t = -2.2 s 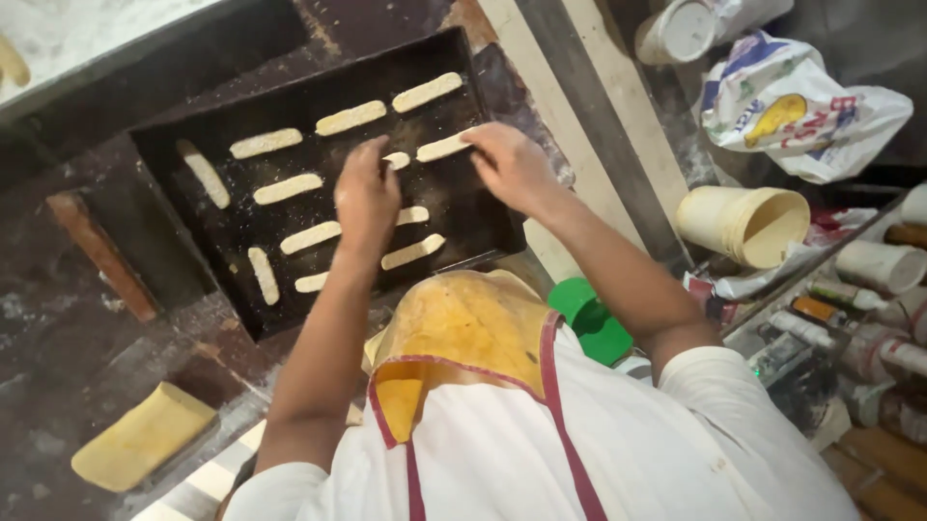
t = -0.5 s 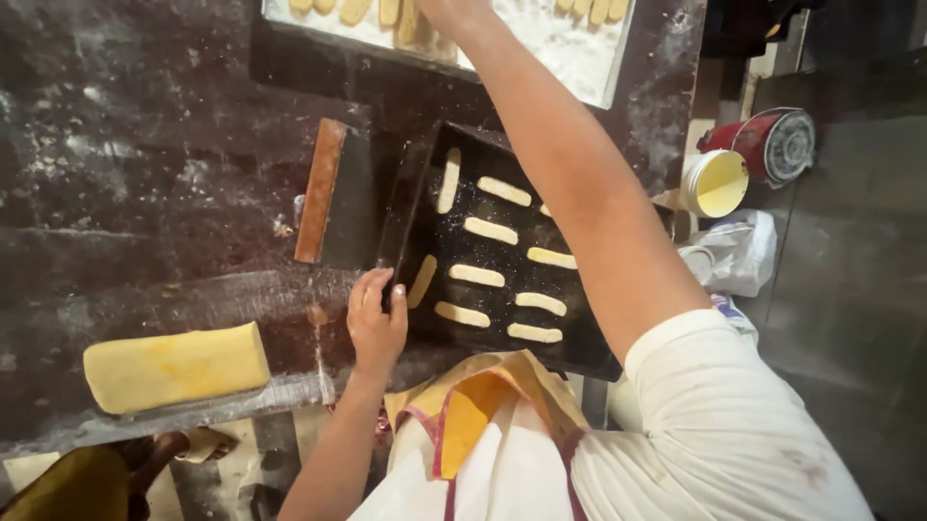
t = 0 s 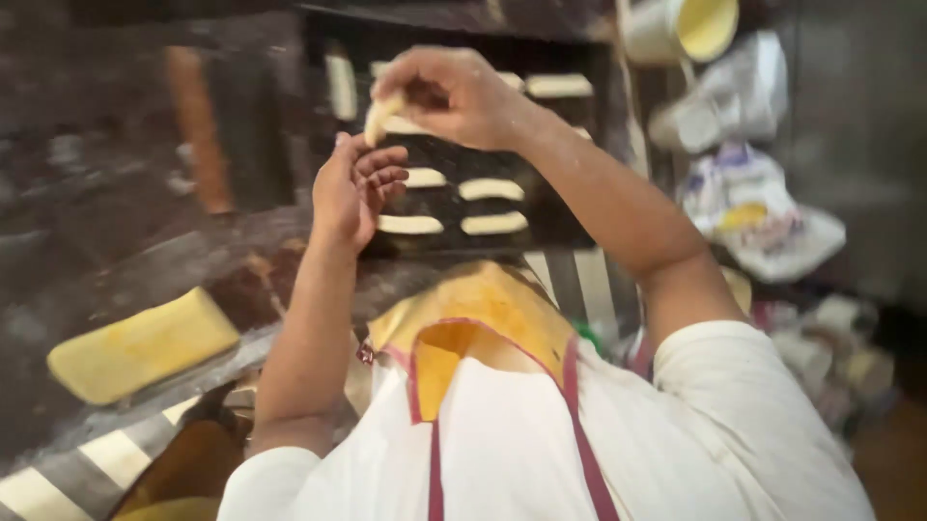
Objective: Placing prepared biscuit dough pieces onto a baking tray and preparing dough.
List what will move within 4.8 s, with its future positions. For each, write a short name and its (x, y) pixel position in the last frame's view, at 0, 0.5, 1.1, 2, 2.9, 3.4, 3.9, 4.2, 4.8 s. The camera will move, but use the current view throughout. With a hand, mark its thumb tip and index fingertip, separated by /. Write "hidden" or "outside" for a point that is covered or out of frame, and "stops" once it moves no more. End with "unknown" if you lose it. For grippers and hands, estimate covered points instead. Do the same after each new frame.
biscuit dough strip: (381, 116) (550, 196) (518, 186) stops
biscuit dough strip: hidden hidden hidden hidden hidden outside (525, 261) (612, 260) (539, 243)
left hand: (344, 145)/(375, 142) (528, 199)/(526, 188) (396, 238)/(395, 225) (456, 196)/(471, 182) (321, 209)/(308, 189) (327, 200)/(322, 186) (485, 245)/(492, 243) (580, 255)/(579, 244) (368, 212)/(367, 192)
right hand: (405, 106)/(390, 89) (588, 209)/(570, 185) (480, 240)/(479, 221) (495, 192)/(493, 185) unknown

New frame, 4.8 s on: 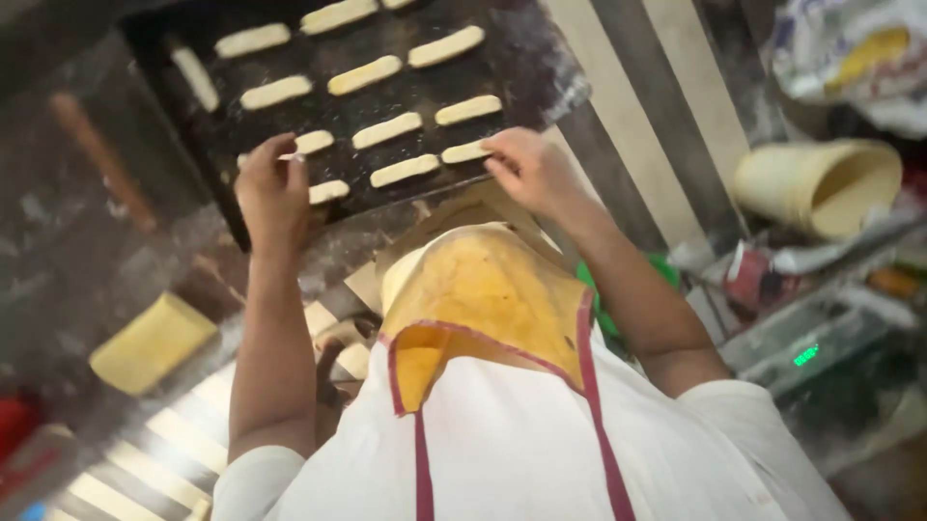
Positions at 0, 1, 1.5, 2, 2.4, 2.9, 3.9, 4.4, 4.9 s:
black baking tray: (340, 94) (340, 94) (340, 94) (340, 94) (340, 94) (340, 94) (340, 94) (340, 94) (322, 90)
biscuit dough strip: (468, 110) (468, 110) (468, 110) (450, 93) (458, 90) (423, 97) (423, 97) (423, 97) (405, 106)
biscuit dough strip: (468, 151) (407, 139) stops
biscuit dough strip: (387, 130) (387, 130) (363, 109) (303, 125) stops
biscuit dough strip: (404, 169) (330, 151) (329, 161) stops
left hand: (299, 160)/(292, 140) (348, 160)/(342, 141) (358, 117)/(361, 110) (353, 141)/(348, 107) (365, 175)/(358, 153) (387, 185)/(383, 161) (392, 211)/(387, 196) (363, 186)/(352, 185) (353, 174)/(343, 185)
right hand: (490, 165)/(487, 149) (388, 155)/(386, 130) (397, 102)/(393, 97) (466, 100)/(454, 80) (472, 102)/(462, 77) (457, 144)/(455, 85) (444, 135)/(429, 81) (456, 137)/(438, 92) (430, 127)/(409, 101)

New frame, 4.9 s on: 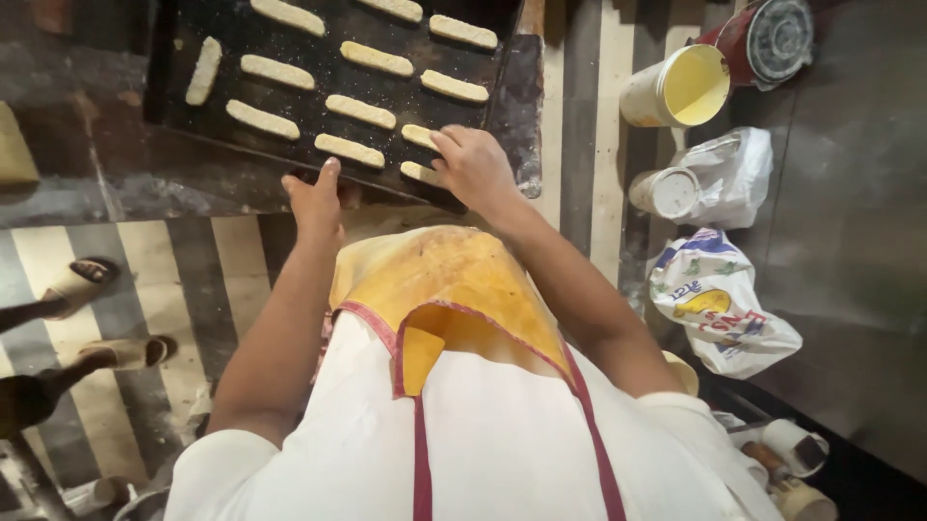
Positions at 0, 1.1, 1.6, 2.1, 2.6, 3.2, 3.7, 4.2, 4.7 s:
black baking tray: (333, 69) (347, 68) (359, 52) outside outside outside outside outside hidden
black baking tray: hidden hidden hidden hidden hidden hidden outside outside (359, 4)
biscuit dough strip: (455, 87) (455, 87) (479, 79) outside outside outside outside hidden hidden
biscuit dough strip: (427, 139) (438, 131) (458, 137) (518, 19) outside outside outside hidden hidden
biscuit dough strip: (424, 174) (424, 174) (457, 172) (508, 45) outside outside outside hidden hidden
biscuit dough strip: (361, 111) (361, 111) (383, 101) outside outside outside outside hidden hidden
biscuit dough strip: (349, 149) (349, 149) (373, 146) outside outside outside outside hidden hidden
left hand: (333, 161)/(310, 162) (347, 159)/(313, 159) (356, 167)/(336, 148) (390, 17)/outside outside outside unknown
right hand: (434, 167)/(432, 137) (448, 151)/(449, 129) (498, 120)/(518, 85) (536, 77)/(540, 57) outside outside outside (645, 99)/(650, 89) (537, 147)/(548, 121)

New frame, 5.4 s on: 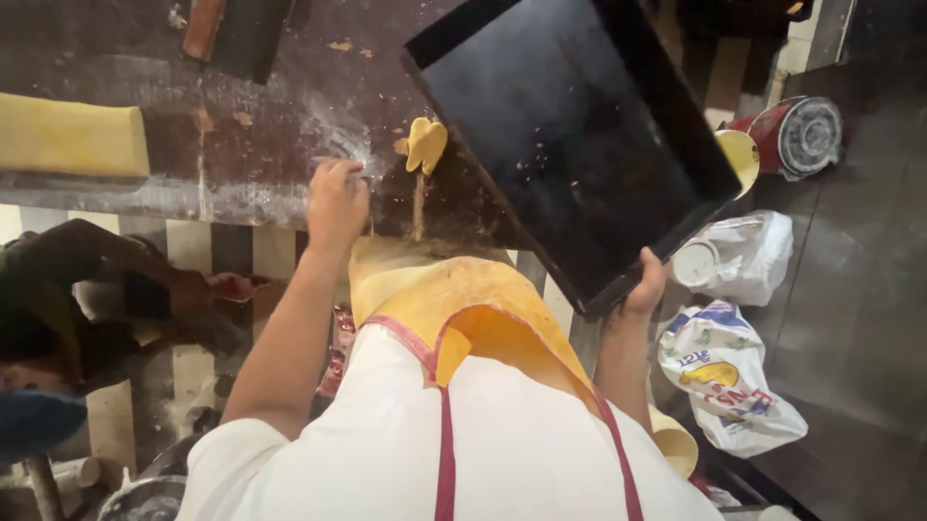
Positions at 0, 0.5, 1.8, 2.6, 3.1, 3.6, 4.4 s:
black baking tray: (572, 145) (602, 149) (471, 122) (463, 113) stops
small clump of dough scraps: (424, 145) (448, 135) hidden outside stops
biscuit dough strip: hidden hidden hidden outside outside outside (395, 48)
left hand: (360, 183)/(358, 165) (445, 147)/(435, 123) (315, 22)/(314, 24) (316, 7)/outside (313, 2)/outside outside (382, 74)/(375, 57)
right hand: (650, 246)/(645, 236) (663, 265)/(644, 250) (576, 197)/(598, 186) outside outside outside (423, 29)/outside

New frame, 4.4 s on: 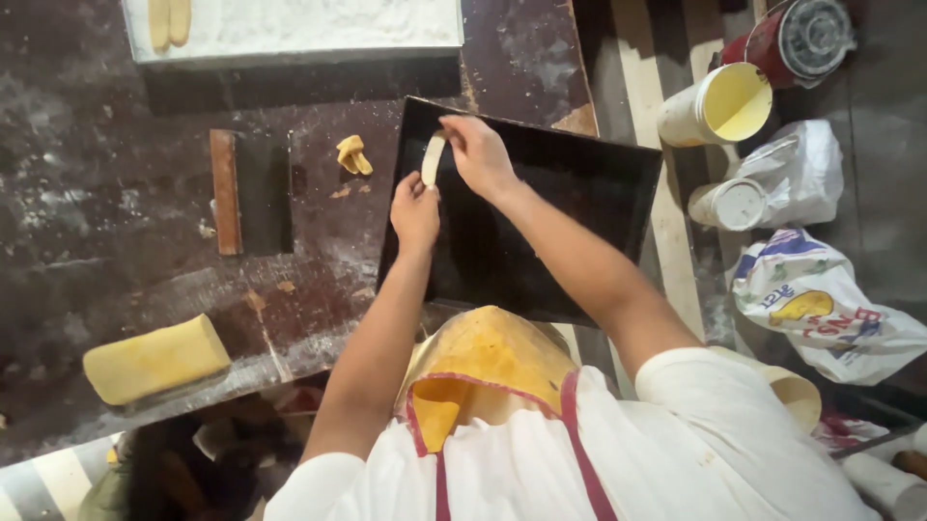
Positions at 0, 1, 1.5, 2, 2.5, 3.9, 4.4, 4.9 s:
biscuit dough strip: (180, 20) (180, 20) (188, 5) (427, 281) (403, 228) (418, 219) stops
biscuit dough strip: (158, 23) (158, 23) (158, 23) hidden hidden (158, 41) (268, 85) (481, 197)
left hand: (429, 185)/(416, 172) (372, 255)/(366, 238) (368, 247)/(362, 233) (409, 275)/(429, 276) (402, 250)/(389, 238) (309, 256)/(300, 244) (291, 205)/(298, 189) (457, 182)/(457, 184)
right hand: (453, 139)/(442, 117) (224, 7)/outside (192, 12)/outside (433, 274)/(419, 272) (422, 203)/(403, 183) (150, 25)/(131, 23) (257, 66)/(247, 54) (503, 204)/(500, 191)

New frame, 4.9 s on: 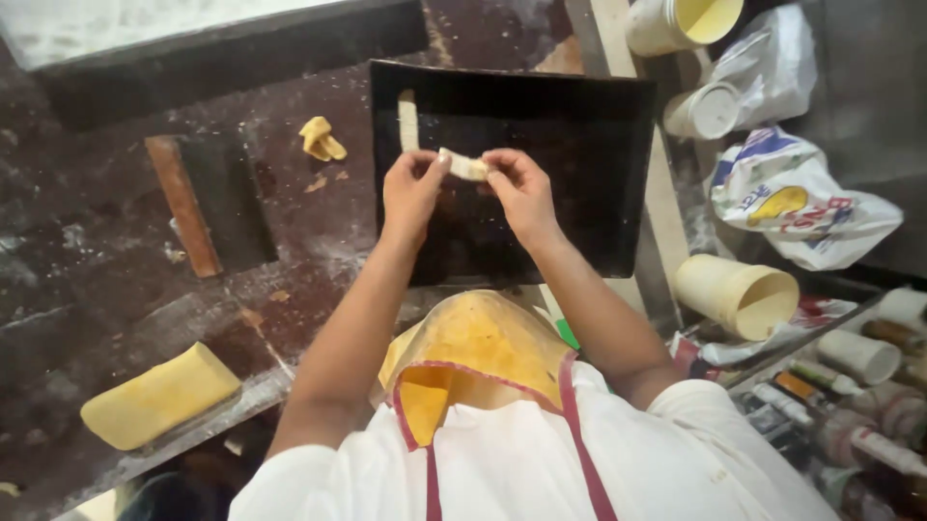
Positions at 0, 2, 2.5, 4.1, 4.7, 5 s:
biscuit dough strip: (465, 165) (462, 91) stops
biscuit dough strip: hidden hidden (465, 208) (444, 131) stops
left hand: (438, 156)/(439, 158) (260, 165)/(257, 160) (437, 196)/(463, 203) (281, 184)/(273, 175) (292, 181)/(286, 173) (286, 180)/(280, 172)
right hand: (491, 171)/(485, 158) outside (481, 202)/(475, 199) outside outside outside

